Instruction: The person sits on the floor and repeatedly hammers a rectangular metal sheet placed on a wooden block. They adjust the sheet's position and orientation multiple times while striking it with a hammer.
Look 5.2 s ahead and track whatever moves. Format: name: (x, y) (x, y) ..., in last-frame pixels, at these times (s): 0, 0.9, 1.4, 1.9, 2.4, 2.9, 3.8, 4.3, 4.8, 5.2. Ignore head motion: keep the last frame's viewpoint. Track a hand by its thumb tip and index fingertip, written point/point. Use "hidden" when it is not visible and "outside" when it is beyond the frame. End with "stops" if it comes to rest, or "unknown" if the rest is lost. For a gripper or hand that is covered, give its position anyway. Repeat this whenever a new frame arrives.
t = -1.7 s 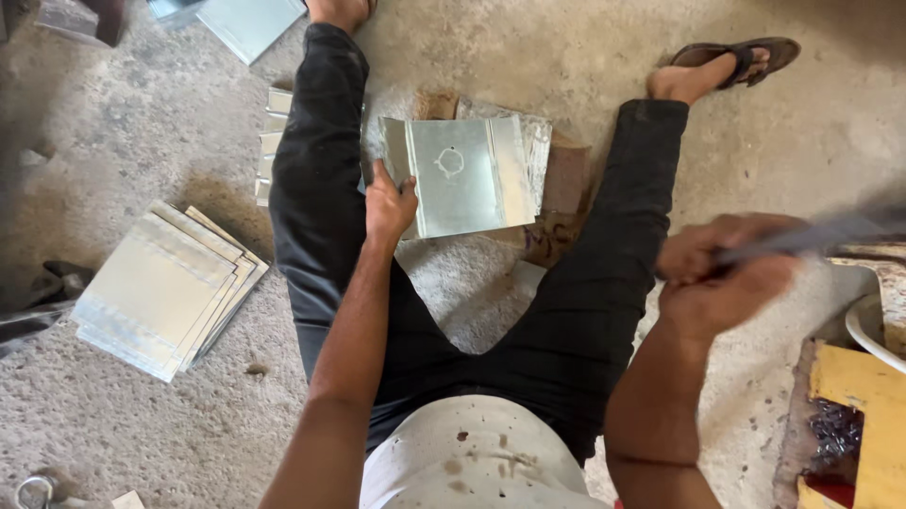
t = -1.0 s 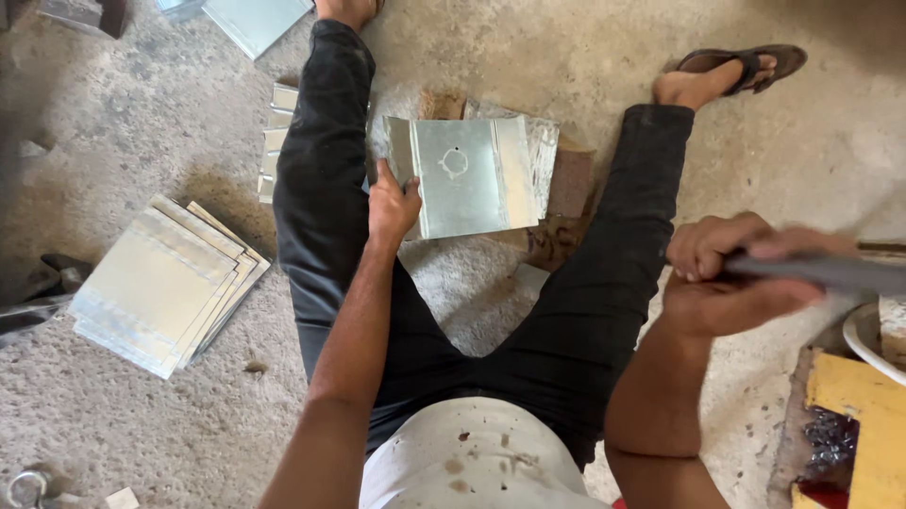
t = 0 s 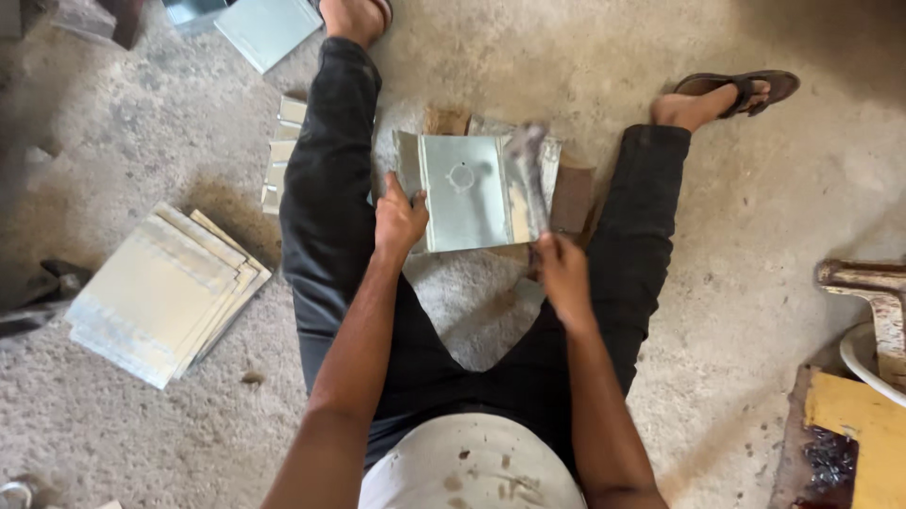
galvanized metal sheet with hole: (467, 191) (470, 192) (468, 193) (466, 192) (470, 193) (461, 167) (472, 158) (463, 154) (464, 154) (475, 167)
ball-peen hammer: (535, 191) (720, 153) (545, 162) (525, 183) (589, 187) (609, 179) (526, 254) (568, 248) (555, 260) (565, 246)
left hand: (423, 193)/(389, 167) (424, 196)/(396, 176) (423, 198)/(393, 175) (424, 197)/(395, 174) (425, 199)/(395, 176) (418, 171)/(391, 154) (429, 160)/(403, 144) (512, 242)/(515, 190) (502, 167)/(487, 109) (501, 172)/(489, 129)
right hand: (544, 234)/(536, 246) (696, 241)/(650, 227) (558, 211)/(540, 229) (544, 217)/(540, 226) (568, 239)/(553, 262) (587, 248)/(566, 258) (524, 302)/(518, 292) (576, 263)/(548, 276) (550, 271)/(537, 287) (549, 267)/(541, 282)

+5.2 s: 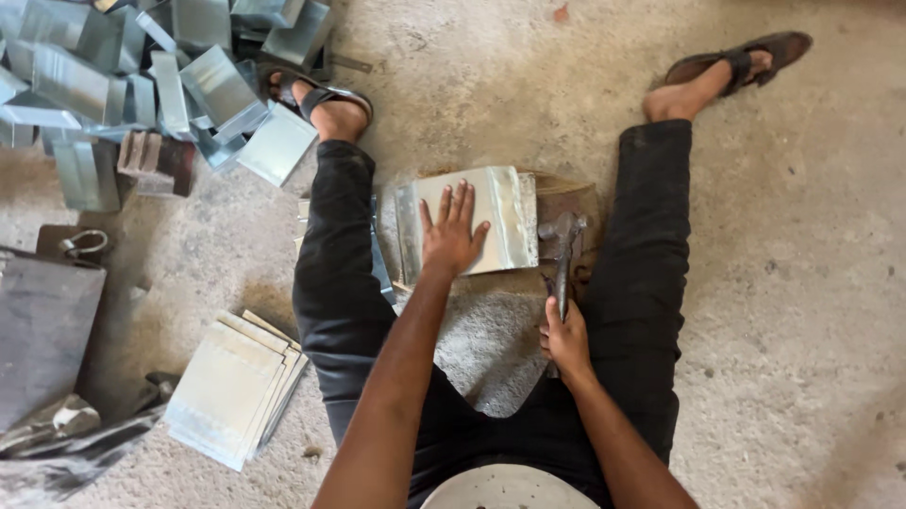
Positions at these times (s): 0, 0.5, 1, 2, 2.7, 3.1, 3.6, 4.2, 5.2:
galvanized metal sheet with hole: (464, 221) (467, 247) (468, 246) (466, 244) (466, 240) (462, 237) (464, 237) (462, 235) (466, 229)
ball-peen hammer: (563, 276) (536, 286) (781, 303) (668, 139) (759, 193) (579, 181) (544, 223) (547, 213) (734, 251)
right hand: (550, 299)/(549, 314) (536, 312)/(541, 320) (710, 307)/(642, 270) (670, 190)/(637, 220) (726, 235)/(676, 228) (590, 228)/(592, 256) (553, 263)/(557, 280) (555, 256)/(561, 274) (636, 272)/(622, 258)

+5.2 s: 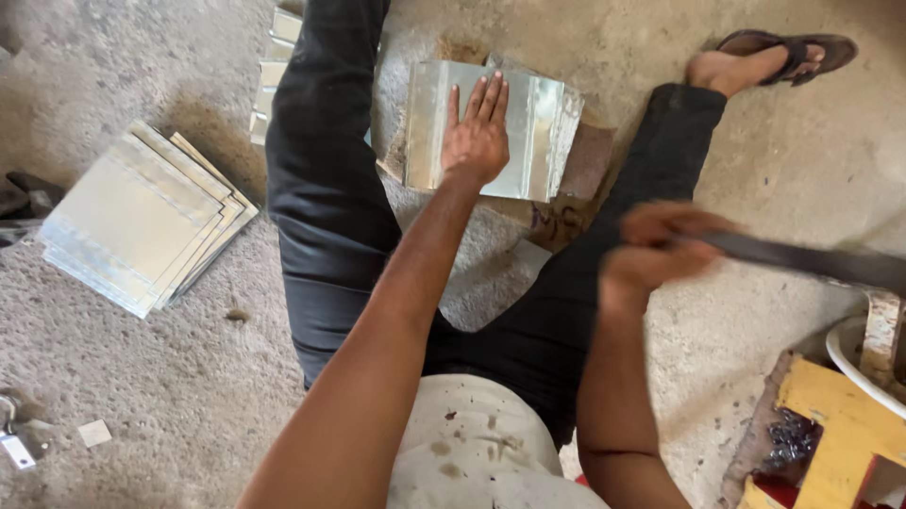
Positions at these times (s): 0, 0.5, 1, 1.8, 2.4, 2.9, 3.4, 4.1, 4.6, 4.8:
galvanized metal sheet with hole: (483, 130) (489, 124) (492, 124) (487, 125) (487, 112) (479, 108) (477, 108) (474, 108) (474, 98) (477, 100)
ball-peen hammer: (807, 259) (854, 253) (831, 199) (798, 274) (769, 285) (865, 277) (797, 189) (710, 191) (652, 165) (773, 278)
left hand: (497, 128)/(501, 82) (500, 123)/(508, 74) (502, 124)/(511, 73) (498, 124)/(499, 84) (494, 122)/(502, 78) (492, 111)/(499, 65) (490, 113)/(498, 65) (487, 111)/(496, 63) stops
right hand: (695, 247)/(674, 225) (788, 276)/(752, 251) (765, 257)/(715, 259) (672, 260)/(654, 245) (653, 267)/(650, 244) (718, 304)/(684, 266) (723, 277)/(667, 267) (662, 266)/(629, 259) (630, 251)/(605, 248) (664, 305)/(641, 269)

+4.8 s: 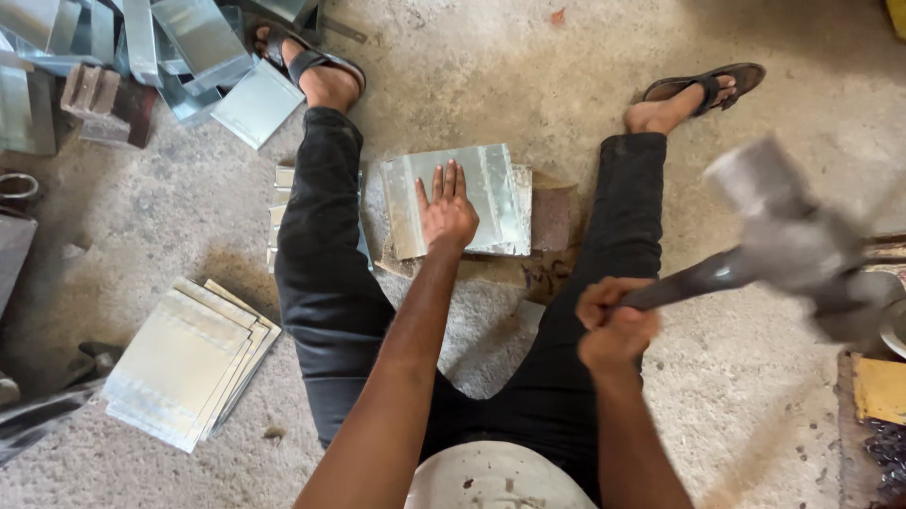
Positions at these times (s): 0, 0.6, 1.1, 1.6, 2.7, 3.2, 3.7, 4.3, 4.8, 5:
galvanized metal sheet with hole: (450, 199) (451, 196) (451, 193) (446, 188) (440, 194) (442, 197) (450, 215) (446, 223) (451, 214) (457, 192)
ball-peen hammer: (722, 271) (711, 255) (697, 244) (634, 218) (552, 235) (581, 233) (556, 206) (537, 211) (530, 212) (547, 234)
left hand: (460, 200)/(456, 164) (461, 198)/(457, 162) (460, 192)/(456, 157) (459, 194)/(456, 157) (452, 200)/(449, 163) (456, 203)/(451, 167) (463, 220)/(458, 182) (459, 229)/(456, 190) (470, 217)/(463, 179) (472, 197)/(467, 159)
right hand: (634, 322)/(610, 297) (638, 313)/(609, 297) (654, 314)/(628, 311) (627, 296)/(606, 314) (566, 297)/(557, 313) (581, 299)/(570, 319) (561, 259)/(552, 278) (546, 244)/(543, 268) (543, 251)/(538, 271) (545, 271)/(545, 290)

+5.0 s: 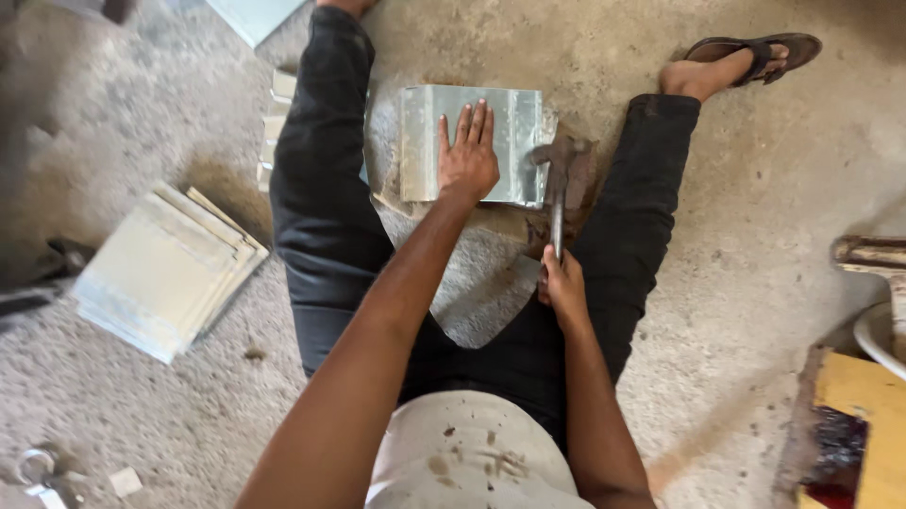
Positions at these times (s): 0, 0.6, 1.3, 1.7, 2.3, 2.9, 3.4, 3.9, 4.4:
galvanized metal sheet with hole: (470, 144) (443, 150) (469, 154) (480, 172) (461, 174) (464, 180) (465, 192) stops
ball-peen hammer: (558, 206) (572, 221) (571, 220) (572, 226) (523, 213) (534, 242) (858, 363) (623, 130) (576, 161)
left hand: (485, 152)/(488, 109) (449, 121)/(386, 105) (442, 192)/(426, 202) (451, 148)/(402, 106) (437, 161)/(390, 153) (452, 174)/(400, 165) (448, 175)/(394, 158) stops
right hand: (549, 245)/(544, 263) (554, 248)/(545, 257) (576, 237)/(560, 249) (568, 248)/(560, 240) (519, 259)/(534, 226) (529, 270)/(520, 275) (796, 360)/(758, 289) (625, 209)/(603, 226) (582, 205)/(572, 229)

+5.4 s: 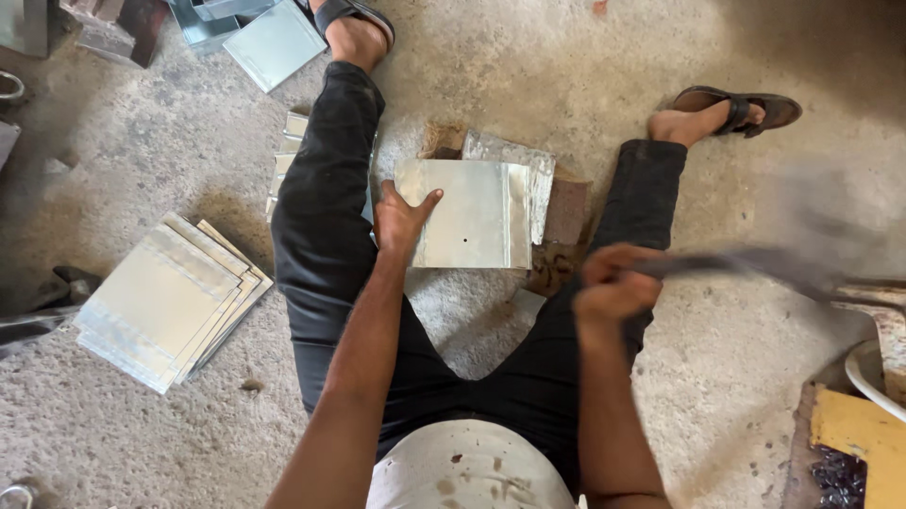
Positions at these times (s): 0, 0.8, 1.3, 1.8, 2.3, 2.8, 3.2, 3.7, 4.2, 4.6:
galvanized metal sheet with hole: (462, 213) (461, 206) (458, 206) (459, 201) (457, 195) (459, 186) (459, 180) stops
ball-peen hammer: (722, 264) (546, 213) (575, 240) (806, 345) (806, 250) (647, 195) (553, 242) (679, 245) (796, 323) (584, 229)
left hand: (443, 195)/(393, 186) (441, 188)/(386, 179) (437, 186)/(388, 183) (437, 179)/(388, 179) (435, 171)/(390, 173) (436, 169)/(390, 170) (433, 156)/(390, 163) (437, 153)/(390, 157) (439, 148)/(394, 153) (435, 148)/(382, 146)
right hand: (638, 276)/(611, 265) (550, 257)/(547, 266) (548, 274)/(544, 272) (680, 326)/(655, 297) (706, 316)/(671, 298) (632, 277)/(612, 297) (553, 285)/(553, 290) (618, 271)/(606, 270) (701, 344)/(668, 322) (591, 300)/(578, 313)

